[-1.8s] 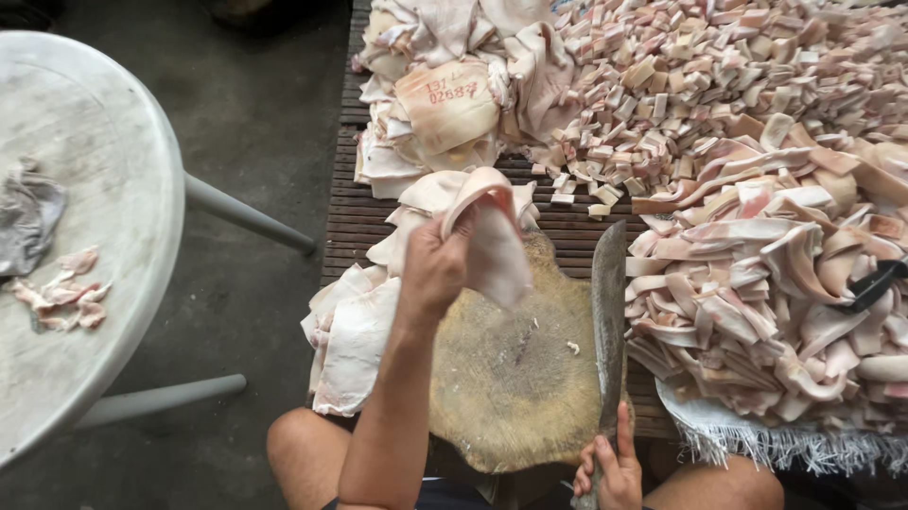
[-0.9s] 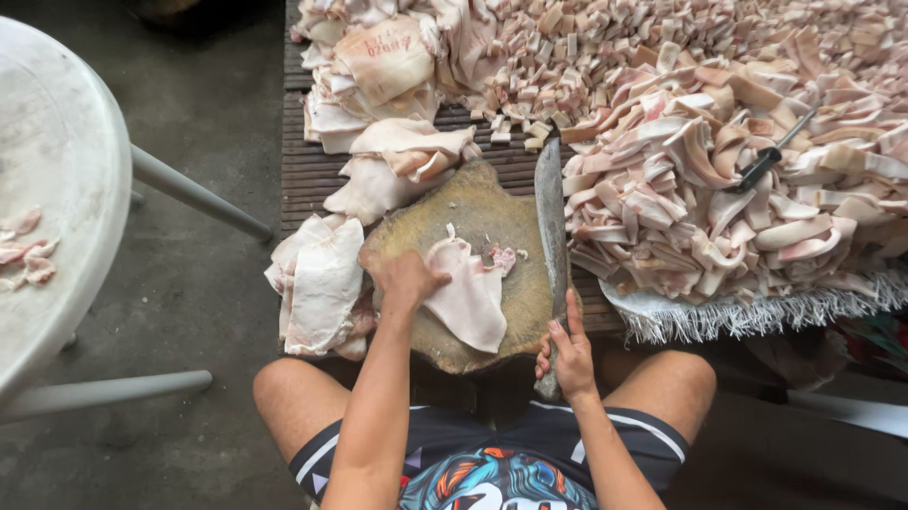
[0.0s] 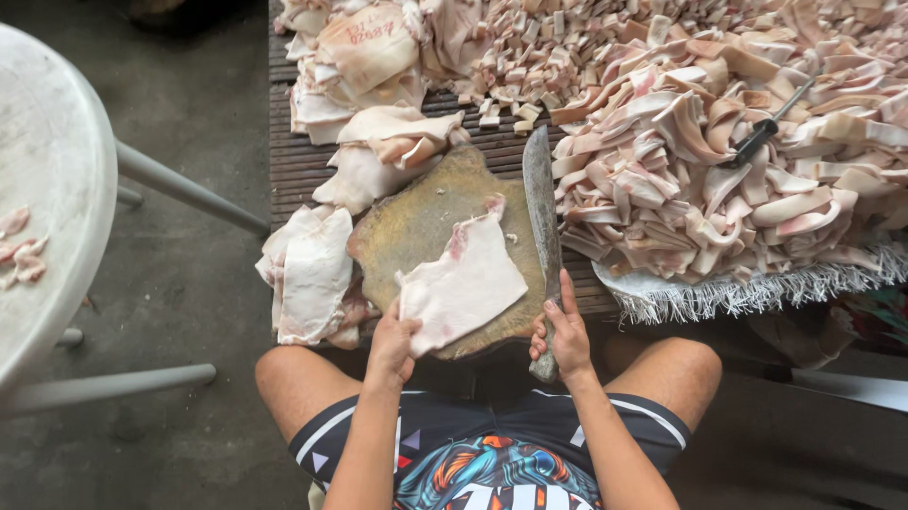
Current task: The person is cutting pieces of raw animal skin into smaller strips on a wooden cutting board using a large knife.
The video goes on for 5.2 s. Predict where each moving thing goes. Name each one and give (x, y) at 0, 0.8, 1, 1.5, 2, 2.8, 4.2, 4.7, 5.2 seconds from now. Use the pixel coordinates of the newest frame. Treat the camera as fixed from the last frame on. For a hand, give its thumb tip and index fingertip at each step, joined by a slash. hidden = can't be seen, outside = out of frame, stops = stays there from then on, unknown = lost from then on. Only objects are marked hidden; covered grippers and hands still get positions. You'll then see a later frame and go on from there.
large machete-like knife: (543, 244) (546, 266) (549, 273) (559, 273) (552, 263) (503, 251) (480, 254) (528, 191) (476, 206)
pale sheet of raw skin: (463, 285) (464, 249) (447, 226) (456, 301) (448, 249) (448, 290) (442, 287) stops
left hand: (422, 313)/(415, 281) (425, 234)/(430, 235) (470, 246)/(475, 246) (493, 355)/(491, 341) (468, 199)/(468, 203) (406, 304)/(393, 297) (392, 303)/(389, 300) stops
right hand: (549, 306)/(564, 271) (550, 340)/(565, 304) (553, 343)/(569, 308) (561, 342)/(577, 306) (559, 337)/(573, 302) (535, 358)/(542, 317) (519, 354)/(520, 315) (542, 369)/(559, 332) (532, 376)/(541, 334)

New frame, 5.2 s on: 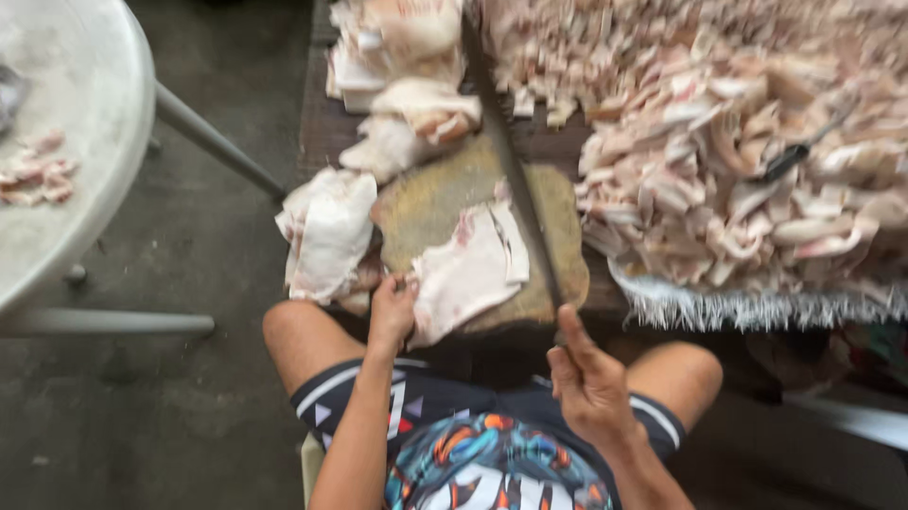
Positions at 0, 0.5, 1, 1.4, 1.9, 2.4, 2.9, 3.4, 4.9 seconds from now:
large machete-like knife: (519, 191) (524, 240) (479, 265) (518, 210) (461, 277) (469, 261) (457, 242) (530, 258) (551, 258)
pale sheet of raw skin: (465, 272) (468, 274) (469, 269) (443, 291) (445, 304) (497, 317) (620, 322) (573, 280) (522, 269)
bunch of raw skin strips: hidden hidden hidden (504, 250) (504, 250) (504, 250) (504, 250) (541, 239) (552, 225)
left hand: (415, 287)/(414, 282) (417, 289)/(417, 283) (420, 282)/(418, 277) (419, 282)/(415, 279) (424, 282)/(422, 281) (472, 280)/(472, 280) (481, 273)/(486, 275) (461, 298)/(475, 291) (472, 281)/(472, 284)
right hand: (555, 364)/(572, 322) (544, 336)/(549, 299) (511, 358)/(515, 323) (533, 327)/(541, 284) (497, 365)/(494, 327) (504, 355)/(506, 317) (508, 365)/(509, 331) (558, 338)/(560, 301) (565, 355)/(578, 311)

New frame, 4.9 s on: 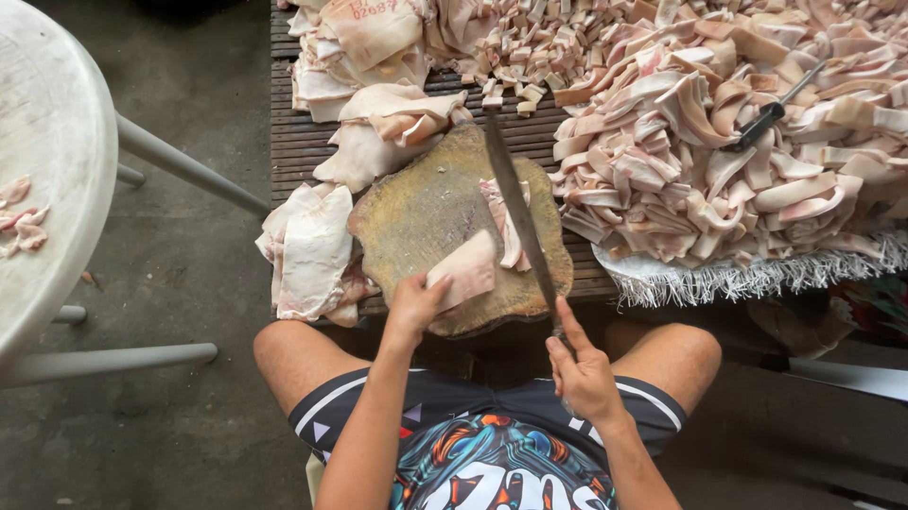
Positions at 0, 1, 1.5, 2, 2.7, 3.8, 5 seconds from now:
large machete-like knife: (531, 248) (488, 258) (464, 272) (476, 199) (425, 249) (499, 271) (496, 262)
pale sheet of raw skin: (463, 269) (450, 274) (446, 273) (442, 274) (440, 280) (440, 280) (456, 262)
left hand: (454, 276)/(456, 279) (423, 288)/(423, 291) (422, 290)/(422, 294) (421, 294)/(422, 297) (398, 302)/(407, 302) (423, 282)/(431, 266) (446, 282)/(446, 272)
right hand: (551, 345)/(561, 300) (522, 347)/(523, 304) (508, 359)/(506, 322) (521, 376)/(534, 336) (494, 370)/(492, 333) (532, 351)/(534, 310) (531, 341)/(531, 304)

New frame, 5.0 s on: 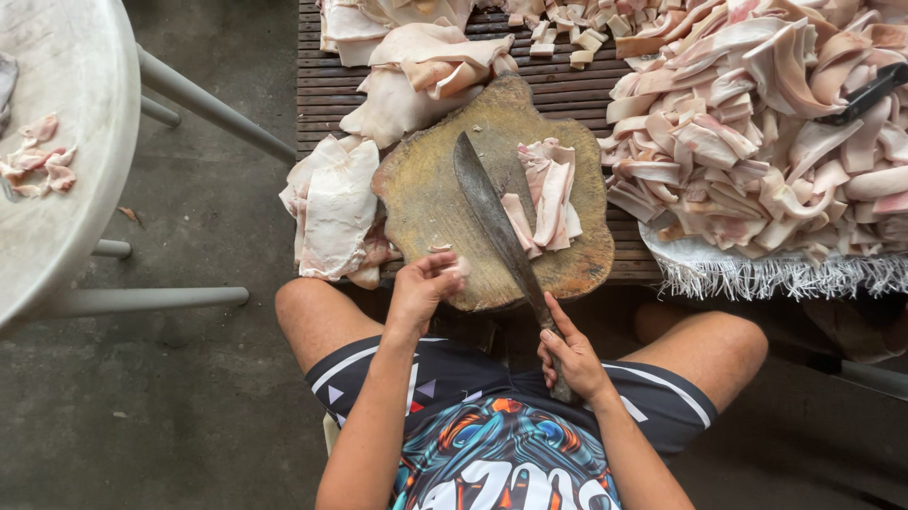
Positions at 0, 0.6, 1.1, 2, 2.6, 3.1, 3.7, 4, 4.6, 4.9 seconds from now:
large machete-like knife: (508, 248) (509, 247) (505, 248) (453, 236) (537, 213) (627, 212) (665, 221) (863, 204) (610, 228) (627, 232)
pale sheet of raw skin: (454, 272) (480, 260) (471, 268) (436, 282) hidden hidden hidden hidden hidden hidden
bunch of raw skin strips: (548, 197) (548, 197) (548, 197) (548, 197) (526, 208) (540, 174) (547, 183) (824, 10) hidden hidden
tiny scrap of skin: (440, 248) (440, 248) (440, 248) (440, 248) (440, 248) (440, 248) (440, 248) (440, 248) (506, 233) (523, 224)
left hand: (453, 269)/(455, 257) (465, 284)/(486, 264) (468, 286)/(483, 269) (455, 273)/(448, 267) (489, 235)/(439, 224) (548, 214)/(512, 189) (558, 200)/(542, 180) (735, 102)/(713, 59) (509, 222)/(507, 211) (525, 200)/(531, 190)
right hand: (543, 336)/(545, 295) (542, 335)/(544, 293) (540, 337)/(544, 295) (520, 370)/(519, 329) (566, 348)/(577, 303) (619, 338)/(643, 296) (648, 339)/(683, 296) (745, 331)/(814, 305) (602, 322)/(626, 283) (614, 323)/(640, 285)

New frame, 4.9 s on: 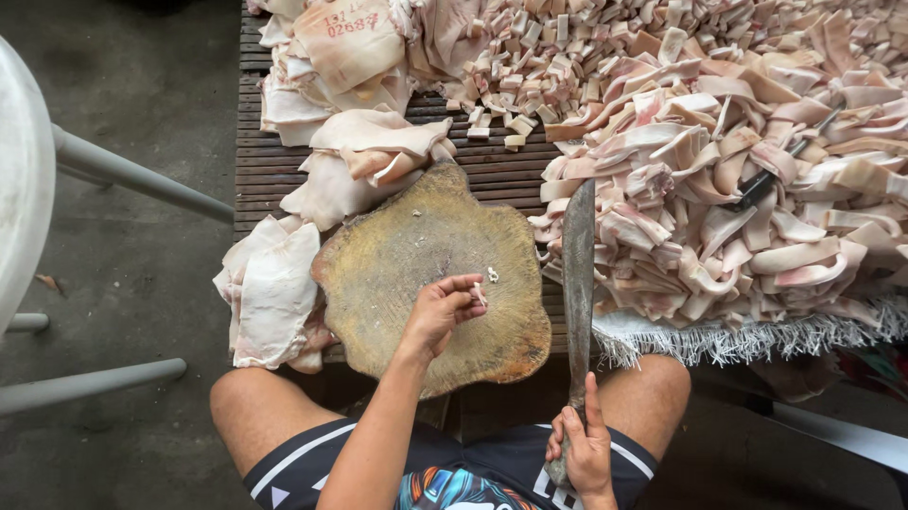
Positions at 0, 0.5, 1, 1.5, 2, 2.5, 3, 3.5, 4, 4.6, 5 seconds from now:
large machete-like knife: (577, 319) (569, 318) (547, 282) (539, 275) (542, 256) (552, 240) (522, 352) (529, 355) (520, 351) (513, 345) (511, 328)
raw skin sheet with pink patches: (376, 133) (376, 133) (376, 133) (391, 138) (381, 131) (395, 259) (353, 294) (416, 353) (414, 331) (426, 329) (403, 327)
left hand: (475, 289)/(482, 277) (513, 268)/(514, 262) (471, 188)/(461, 171) (448, 167)/(425, 151) (426, 146)/(420, 141) (368, 278)/(378, 260) (349, 318)/(350, 280) (387, 317)/(352, 276) (365, 336)/(344, 342) (413, 316)/(389, 294) (343, 320)/(339, 302)
right hand: (565, 414)/(590, 374) (562, 419)/(584, 381) (547, 388)/(567, 350) (528, 361)/(551, 329) (534, 356)/(556, 322) (536, 342)/(563, 302) (527, 447)/(546, 401) (533, 439)/(550, 394) (524, 420)/(542, 375) (523, 419)/(535, 374) (522, 431)/(531, 385)

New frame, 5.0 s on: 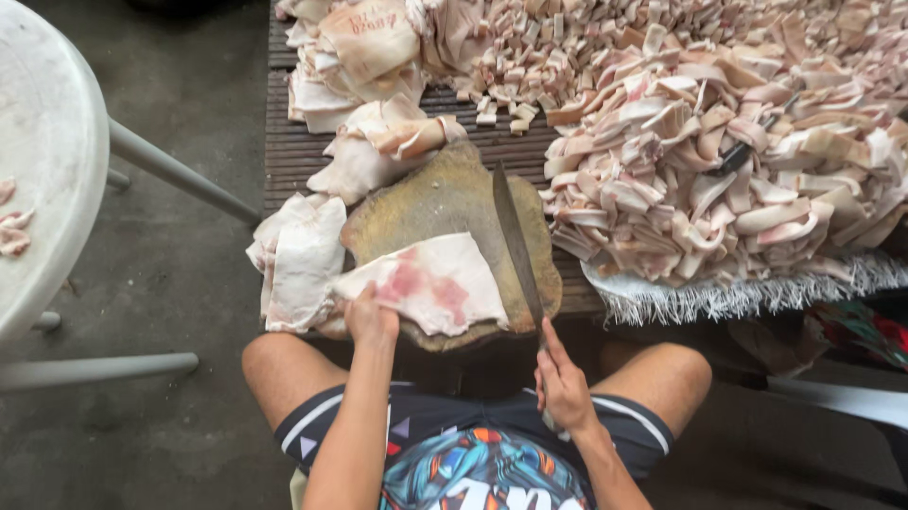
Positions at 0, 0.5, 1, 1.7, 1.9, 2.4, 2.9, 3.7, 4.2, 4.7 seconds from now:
large machete-like knife: (525, 276) (472, 260) (473, 280) (470, 261) (618, 199) (478, 297) (504, 267) (501, 193) (466, 261) (464, 231)
raw skin sheet with pink patches: (428, 285) (423, 281) (422, 292) (424, 272) (425, 275) (388, 276) (450, 279) (448, 292) (442, 289) (432, 282)
left hand: (373, 282)/(369, 268) (363, 283)/(361, 267) (361, 285)/(358, 270) (380, 270)/(376, 254) (375, 277)/(371, 262) (346, 267)/(346, 250) (442, 266)/(413, 234) (423, 304)/(411, 303) (420, 297)/(411, 297) (409, 287)/(401, 284)
right hand: (539, 363)/(545, 325) (507, 355)/(507, 315) (506, 358)/(506, 322) (508, 361)/(507, 321) (557, 390)/(567, 364) (515, 379)/(514, 341) (528, 352)/(532, 314) (538, 376)/(542, 334) (503, 338)/(500, 302) (505, 352)/(508, 317)

